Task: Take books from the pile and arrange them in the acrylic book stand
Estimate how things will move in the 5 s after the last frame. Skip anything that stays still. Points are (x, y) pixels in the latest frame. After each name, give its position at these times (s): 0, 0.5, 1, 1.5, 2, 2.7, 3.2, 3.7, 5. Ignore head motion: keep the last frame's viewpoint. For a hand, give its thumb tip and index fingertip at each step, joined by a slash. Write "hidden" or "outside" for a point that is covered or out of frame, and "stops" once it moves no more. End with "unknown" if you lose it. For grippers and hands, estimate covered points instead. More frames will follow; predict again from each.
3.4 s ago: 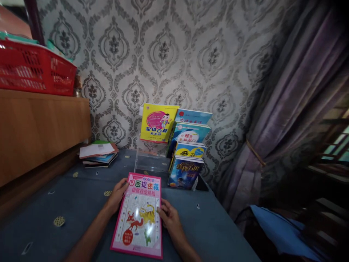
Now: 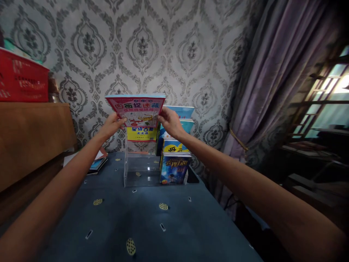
pink picture book with fox and tiger: (138, 113) (139, 117) (139, 119) (142, 119) (143, 122) (141, 126) stops

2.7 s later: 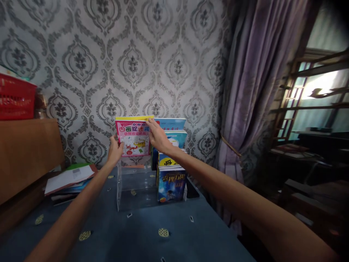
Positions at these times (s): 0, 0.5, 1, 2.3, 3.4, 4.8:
right hand: (148, 134)/(141, 121) (159, 137)/(150, 128) (149, 138)/(142, 128) (151, 121)/(146, 118) (151, 123)/(146, 113) outside

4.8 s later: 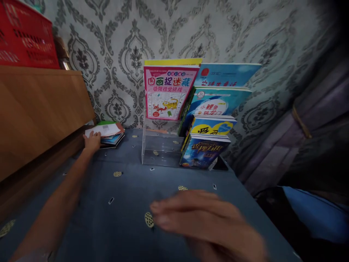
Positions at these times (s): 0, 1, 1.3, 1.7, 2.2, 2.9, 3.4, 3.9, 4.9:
white sheet of paper: (104, 130) (98, 130) (97, 135) (104, 155) (104, 164) stops
brown and white picture book: (118, 128) (118, 128) (118, 128) (118, 128) (118, 128) (100, 124) (105, 128) (106, 131) (104, 133)
left hand: (106, 141)/(102, 135) (95, 137)/(95, 139) (96, 144)/(97, 145) (98, 163)/(102, 163) (101, 147)/(104, 141) (91, 131)/(96, 127) (94, 135)/(99, 133) (102, 144)/(103, 141) (100, 146)/(103, 144)
right hand: (178, 254)/(159, 245) (146, 211)/(136, 213) (145, 209)/(137, 212) (145, 210)/(137, 214) (144, 210)/(136, 214) (145, 210)/(138, 213) (145, 208)/(138, 211) (145, 210)/(138, 212) (146, 210)/(137, 214)

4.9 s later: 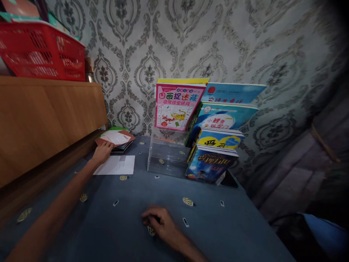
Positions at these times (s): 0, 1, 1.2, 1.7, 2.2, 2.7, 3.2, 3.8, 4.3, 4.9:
brown and white picture book: (116, 138) (115, 141) (117, 145) (119, 156) (117, 171) (118, 177) (118, 180) (128, 218) (154, 234) (169, 217)
left hand: (110, 149)/(113, 147) (113, 151)/(116, 149) (114, 157)/(118, 155) (113, 174)/(116, 171) (103, 193)/(110, 187) (113, 199)/(113, 185) (111, 202)/(114, 190) (105, 242)/(119, 231) (139, 224)/(148, 215) (167, 213)/(169, 201)
right hand: (149, 216)/(139, 219) (148, 216)/(139, 220) (148, 217)/(139, 219) (147, 216)/(139, 219) (148, 218)/(138, 220) (147, 217)/(139, 220) (147, 217)/(138, 220) (142, 221)/(134, 214) (161, 238)/(159, 215) (181, 239)/(174, 219)

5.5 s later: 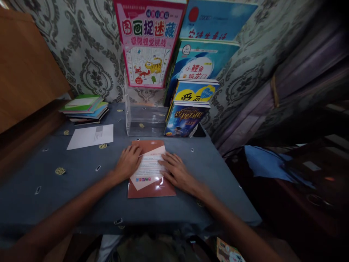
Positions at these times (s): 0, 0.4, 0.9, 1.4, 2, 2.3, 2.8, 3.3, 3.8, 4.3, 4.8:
left hand: (141, 156)/(143, 151) (135, 153)/(139, 149) (135, 153)/(139, 148) (135, 152)/(141, 145) (159, 154)/(164, 147) (163, 160)/(170, 155) (165, 181)/(174, 176) (165, 198)/(177, 194) (161, 197)/(175, 194) (153, 208)/(165, 198) (128, 209)/(138, 194)
right hand: (162, 172)/(156, 162) (136, 154)/(131, 144) (155, 156)/(154, 143) (164, 144)/(158, 139) (165, 142)/(159, 137) (165, 142)/(159, 138) (164, 142)/(159, 138) (165, 142)/(159, 139) (159, 155)/(155, 145) (157, 174)/(155, 162) (153, 181)/(145, 169)

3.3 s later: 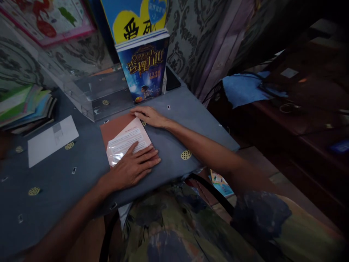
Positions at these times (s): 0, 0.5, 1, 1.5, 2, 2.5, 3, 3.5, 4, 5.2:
brown and white picture book: (128, 145) (128, 145) (128, 145) (128, 145) (128, 145) (133, 145) (138, 163) (140, 190) (120, 132) (131, 143)
left hand: (150, 169)/(161, 160) (146, 170)/(159, 160) (141, 182)/(150, 168) (118, 194)/(120, 180) (115, 193)/(120, 181) (112, 193)/(120, 181) (126, 202)/(130, 188) (108, 217)/(118, 202) (77, 150)/(86, 144) (110, 132)/(111, 124)
right hand: (135, 113)/(128, 112) (135, 130)/(127, 121) (137, 150)/(133, 139) (135, 159)/(123, 151) (114, 170)/(101, 163) (107, 132)/(102, 126) (112, 148)/(106, 139) (112, 167)/(108, 163) (144, 147)/(135, 141) (100, 139)/(99, 124)

